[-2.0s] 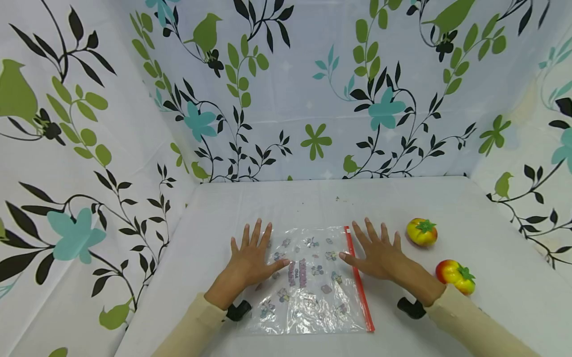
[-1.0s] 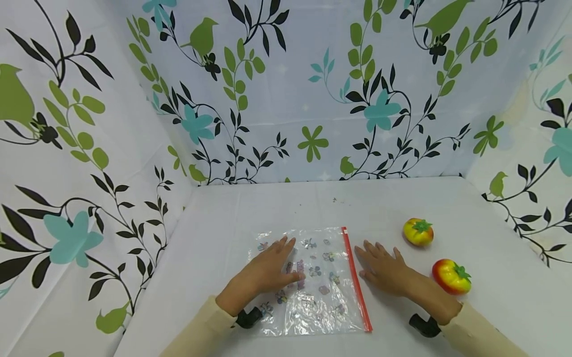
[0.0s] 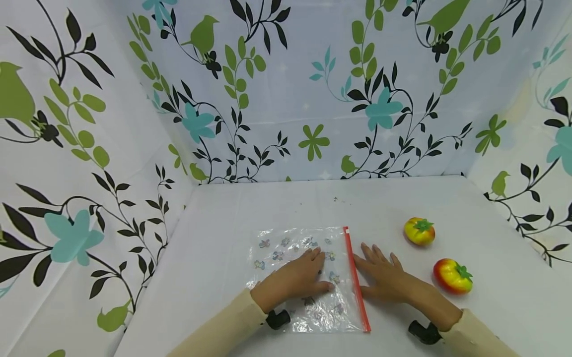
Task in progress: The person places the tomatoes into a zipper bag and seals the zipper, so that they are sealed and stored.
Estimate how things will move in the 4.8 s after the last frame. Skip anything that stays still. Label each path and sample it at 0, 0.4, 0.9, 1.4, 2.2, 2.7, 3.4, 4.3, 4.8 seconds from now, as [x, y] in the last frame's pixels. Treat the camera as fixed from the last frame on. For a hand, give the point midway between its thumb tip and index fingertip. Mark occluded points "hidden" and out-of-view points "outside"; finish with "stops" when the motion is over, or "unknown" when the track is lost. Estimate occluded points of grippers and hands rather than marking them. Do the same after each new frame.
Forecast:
red and yellow tomato: [453, 276] [453, 276] [453, 276] [453, 276] [453, 276] [453, 276] [453, 276] [448, 274] [442, 271]
left hand: [324, 268] [341, 263] [326, 257] [303, 254] [292, 262] stops

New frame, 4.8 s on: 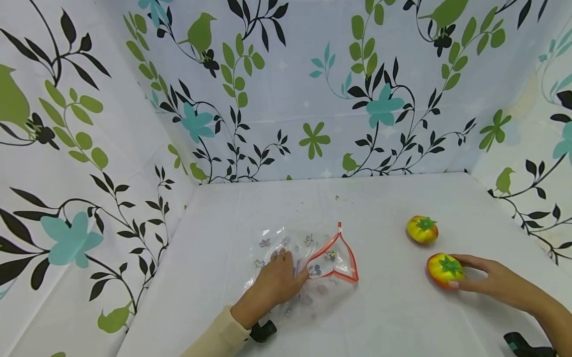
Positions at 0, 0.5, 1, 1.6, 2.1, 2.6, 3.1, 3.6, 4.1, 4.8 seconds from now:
red and yellow tomato: [445, 271] [442, 272] [433, 266] [396, 254] [364, 257] [344, 257] [339, 261] [338, 260] [339, 259] [324, 258]
right hand: [443, 266] [440, 270] [432, 264] [393, 255] [360, 257] [342, 257] [336, 261] [337, 259] [336, 260] [328, 259]

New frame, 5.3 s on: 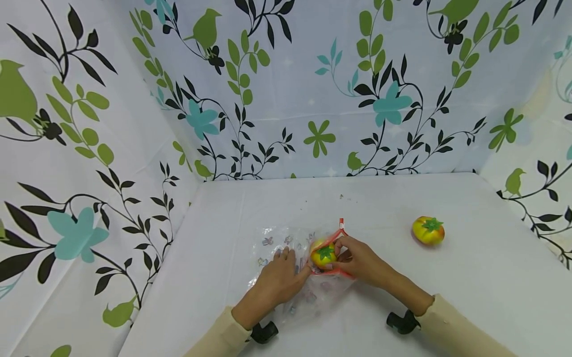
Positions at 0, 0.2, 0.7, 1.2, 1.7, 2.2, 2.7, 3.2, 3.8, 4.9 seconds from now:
red and yellow tomato: [324, 255] [322, 254] [320, 251] [315, 245] [318, 248] [314, 241] [319, 243] stops
right hand: [328, 261] [327, 261] [325, 265] [325, 260] [321, 264] [322, 259] [330, 256] [372, 223] [428, 220] [430, 229]

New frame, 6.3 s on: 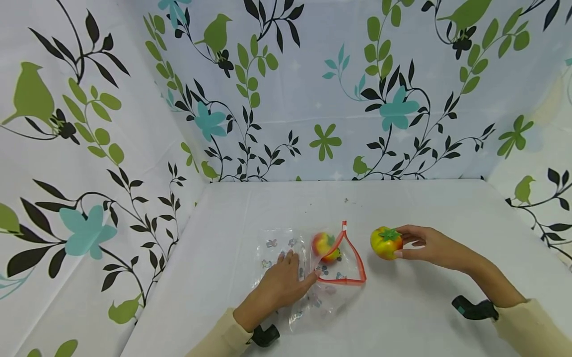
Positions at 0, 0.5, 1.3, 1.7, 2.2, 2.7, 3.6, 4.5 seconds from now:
clear zipper bag with red seal: [307, 278] [307, 277] [307, 278] [307, 278] [308, 278] [308, 278] [308, 281] [307, 292]
red and yellow tomato: [386, 243] [360, 259] [338, 273] [335, 274] [334, 273] [334, 274] [340, 275] [346, 269]
right hand: [387, 242] [361, 258] [345, 269] [344, 270] [337, 268] [336, 264] [369, 273] [362, 300]

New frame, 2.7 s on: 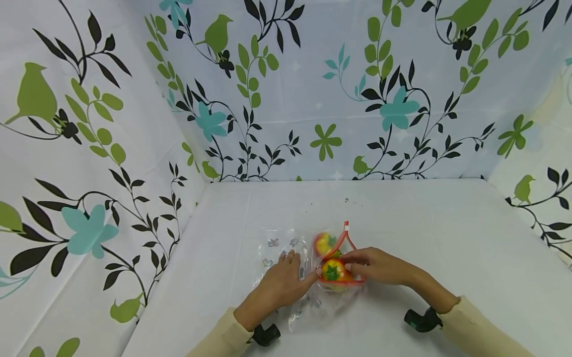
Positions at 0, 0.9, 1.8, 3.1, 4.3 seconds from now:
clear zipper bag with red seal: [308, 278] [309, 280] [308, 291] [329, 284] [333, 289]
red and yellow tomato: [326, 246] [326, 246] [318, 251] [314, 249] [318, 257]
red and yellow tomato: [335, 273] [341, 274] [346, 269] [352, 254] [348, 277]
left hand: [303, 263] [304, 241] [314, 224] [283, 221] [279, 228]
right hand: [337, 264] [369, 272] [363, 298] [392, 260] [389, 245]

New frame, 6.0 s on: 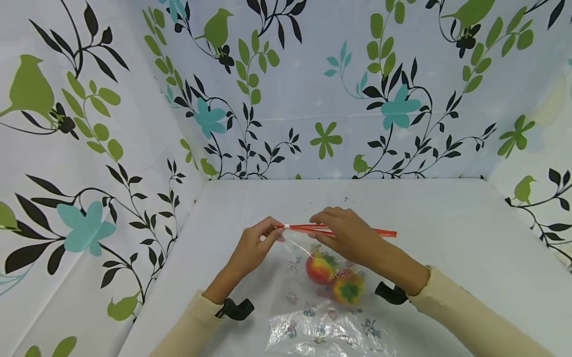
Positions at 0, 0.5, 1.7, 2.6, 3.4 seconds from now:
clear zipper bag with red seal: [333, 293] [333, 293] [332, 295] [319, 291] [323, 280]
red and yellow tomato: [322, 267] [315, 289] [315, 294] [302, 285] [307, 269]
red and yellow tomato: [347, 288] [349, 290] [349, 295] [335, 284] [338, 269]
left hand: [280, 230] [281, 231] [278, 235] [264, 231] [272, 222]
right hand: [307, 230] [281, 233] [304, 239] [362, 233] [358, 220]

